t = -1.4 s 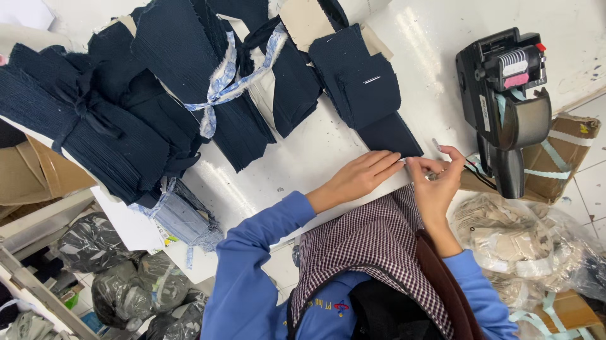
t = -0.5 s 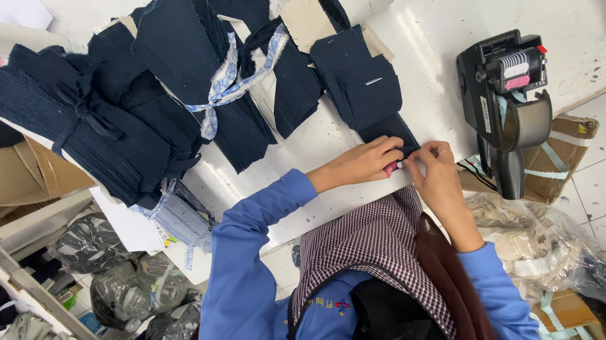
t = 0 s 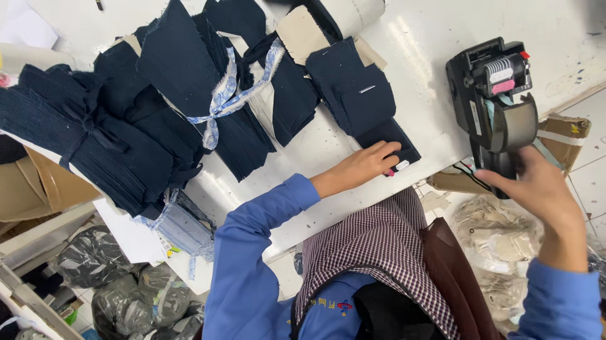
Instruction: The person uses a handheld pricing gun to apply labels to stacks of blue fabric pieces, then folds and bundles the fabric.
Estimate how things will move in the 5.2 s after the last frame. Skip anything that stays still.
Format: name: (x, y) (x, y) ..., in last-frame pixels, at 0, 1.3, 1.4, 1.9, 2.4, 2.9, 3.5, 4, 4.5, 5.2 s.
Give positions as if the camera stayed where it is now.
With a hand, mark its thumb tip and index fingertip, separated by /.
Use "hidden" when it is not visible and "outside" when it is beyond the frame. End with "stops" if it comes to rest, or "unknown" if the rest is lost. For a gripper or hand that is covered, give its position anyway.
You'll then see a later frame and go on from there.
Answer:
black pricing gun: (492, 104) (442, 209) (443, 211) (433, 204) (437, 208) (437, 210) (432, 203) (437, 209) (439, 210) (453, 215)
left hand: (385, 166)/(388, 164) (384, 161)/(383, 164) (375, 161)/(387, 163) (372, 159)/(397, 156) (387, 166)/(388, 163) (374, 154)/(385, 161) (369, 155)/(398, 158) (373, 154)/(385, 163) (384, 158)/(386, 160) (389, 171)/(390, 161)
right hand: (478, 172)/(501, 159) (440, 242)/(453, 241) (442, 243)/(460, 251) (433, 236)/(451, 239) (437, 238)/(451, 242) (445, 243)/(455, 248) (436, 233)/(447, 234) (440, 239)/(457, 249) (450, 249)/(459, 246) (442, 241)/(456, 244)

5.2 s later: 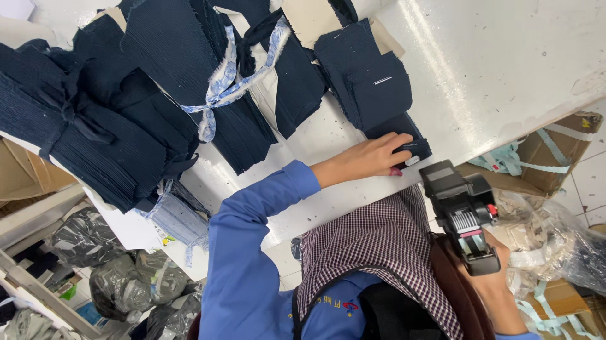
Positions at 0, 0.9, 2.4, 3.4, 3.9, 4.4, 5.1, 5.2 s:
black pricing gun: (461, 215) (450, 207) (446, 211) (449, 211) (448, 208) (441, 203) (447, 206) (450, 208)
left hand: (398, 168)/(401, 158) (408, 128)/(412, 125) (392, 152)/(396, 158) (397, 153)/(403, 155) (391, 157)/(394, 160) (391, 162)/(403, 157) (396, 161)/(401, 158) (397, 156)/(392, 164)
right hand: (449, 242)/(463, 246) (446, 241)/(469, 252) (448, 245)/(470, 260) (454, 244)/(469, 251) (458, 247)/(470, 250) (450, 236)/(463, 241) (450, 236)/(470, 245) (457, 245)/(472, 248)

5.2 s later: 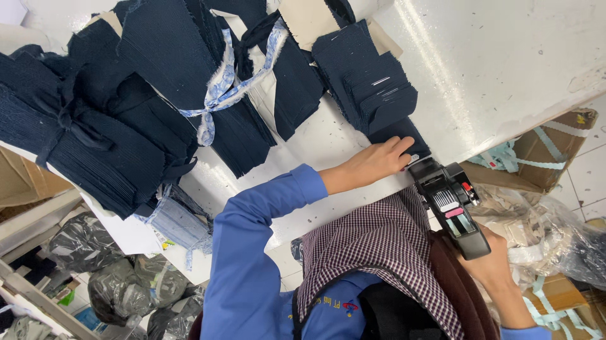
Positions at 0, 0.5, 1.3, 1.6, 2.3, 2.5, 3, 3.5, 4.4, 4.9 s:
black pricing gun: (449, 206) (442, 201) (440, 200) (450, 206) (454, 209) (445, 206) (516, 120) (542, 60) stops
narrow stack of navy fabric pieces: (370, 88) (369, 88) (370, 89) (370, 89) (369, 89) (370, 89) (374, 88) (364, 95) (371, 118) (375, 110)
left hand: (396, 156)/(391, 164) (382, 154)/(401, 154) (392, 159)/(399, 157) (381, 156)/(387, 169) (399, 163)/(393, 162) (393, 156)/(399, 153) (397, 161)/(419, 158) (349, 123)/(323, 99) (386, 144)/(361, 135) (381, 138)/(355, 130)
right hand: (457, 243)/(472, 246) (449, 232)/(464, 236) (450, 236)/(463, 239) (461, 246)/(473, 249) (462, 247)/(475, 248) (441, 239)/(466, 247) (502, 169)/(514, 167) (396, 67)/(379, 52) (399, 187)/(415, 128) (413, 183)/(420, 119)

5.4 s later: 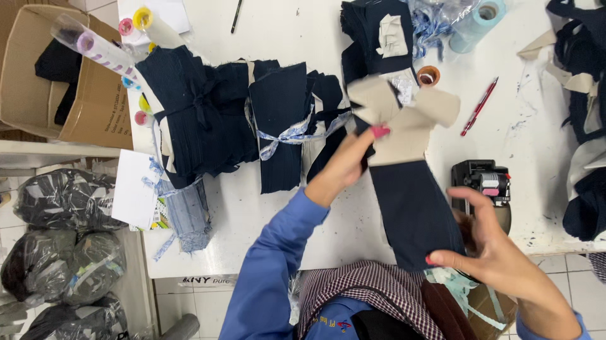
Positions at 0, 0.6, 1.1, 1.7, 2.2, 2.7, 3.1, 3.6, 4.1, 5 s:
black pricing gun: (483, 187) (483, 187) (483, 187) (483, 187) (489, 221) (551, 304) (588, 200) (557, 180) stops
narrow stack of navy fabric pieces: (407, 179) (390, 48) (395, 89) stops
large bundle of navy fabric pieces: (585, 132) (585, 132) (585, 132) outside (601, 142) (557, 150) (424, 200) (390, 191) (382, 197) (383, 197)
left hand: (387, 130)/(389, 119) (382, 8)/(354, 6) (434, 65)/(429, 43) outside outside (605, 110)/(560, 103) (440, 192)/(436, 168) (381, 180)/(387, 173) (361, 163)/(362, 158) (399, 252)/(403, 236)
right hand: (434, 257)/(446, 192) (414, 101)/(426, 73) outside outside (471, 239)/(490, 225) outside (565, 234)/(562, 237) (533, 224)/(530, 217) (421, 232)/(415, 221) (409, 231)/(408, 228)

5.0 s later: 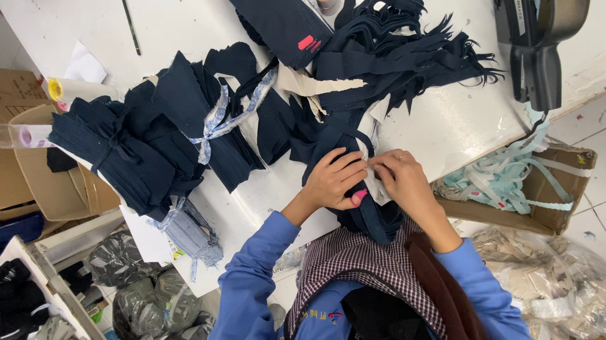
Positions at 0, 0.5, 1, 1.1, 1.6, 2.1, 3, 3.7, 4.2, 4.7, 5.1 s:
large bundle of navy fabric pieces: (355, 137) (353, 134) (347, 130) (347, 128) (346, 130) (349, 123) (383, 72) (397, 75) (382, 68) (385, 72) (388, 71)
navy fabric tie strip: (358, 135) (358, 135) (358, 135) (358, 135) (358, 135) (358, 135) (358, 135) (381, 71) (270, 42) (221, 62) (221, 62)
stack of curved navy pieces with beige strip: hidden hidden hidden hidden hidden hidden (320, 96) (320, 96) (320, 96) (326, 103) (328, 116)
left hand: (365, 194)/(366, 174) (363, 194)/(367, 175) (363, 189)/(363, 172) (363, 190)/(365, 173) (361, 190)/(362, 171) (368, 187)/(367, 168) (418, 120)/(404, 104) (374, 57)/(365, 74) (257, 48)/(268, 35) (335, 111)/(336, 70) (344, 114)/(350, 94)
right hand: (374, 165)/(372, 162) (371, 158)/(379, 156) (428, 155)/(440, 138) (381, 170)/(385, 165) (374, 156)/(379, 160) (381, 156)/(390, 156) (466, 136)/(459, 146) (390, 82)/(391, 76) (410, 106)/(413, 90) (353, 131)/(373, 108) (349, 137)/(366, 112)

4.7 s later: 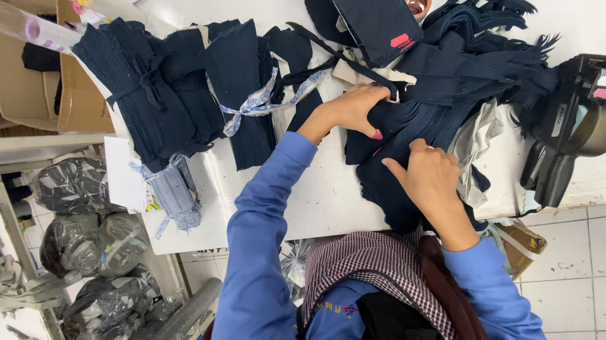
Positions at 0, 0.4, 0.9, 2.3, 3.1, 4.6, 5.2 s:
black pricing gun: (568, 118) (568, 118) (568, 118) hidden hidden hidden (359, 206)
large bundle of navy fabric pieces: (440, 123) (442, 122) (433, 131) (442, 170) stops
stack of curved navy pieces with beige strip: (374, 127) (370, 139) (366, 157) (270, 238) (291, 214) (244, 236) (244, 236)
left hand: (379, 138)/(393, 100) (384, 143)/(396, 126) (392, 144)/(396, 138) (273, 219)/(268, 210) (299, 180)/(306, 175) (144, 240)/(143, 227) (311, 257)/(284, 195)
right hand: (390, 163)/(417, 150) (383, 166)/(409, 151) (383, 170)/(409, 150) (289, 225)/(281, 211) (295, 201)/(294, 182) (467, 262)/(464, 226) (374, 245)/(364, 230)

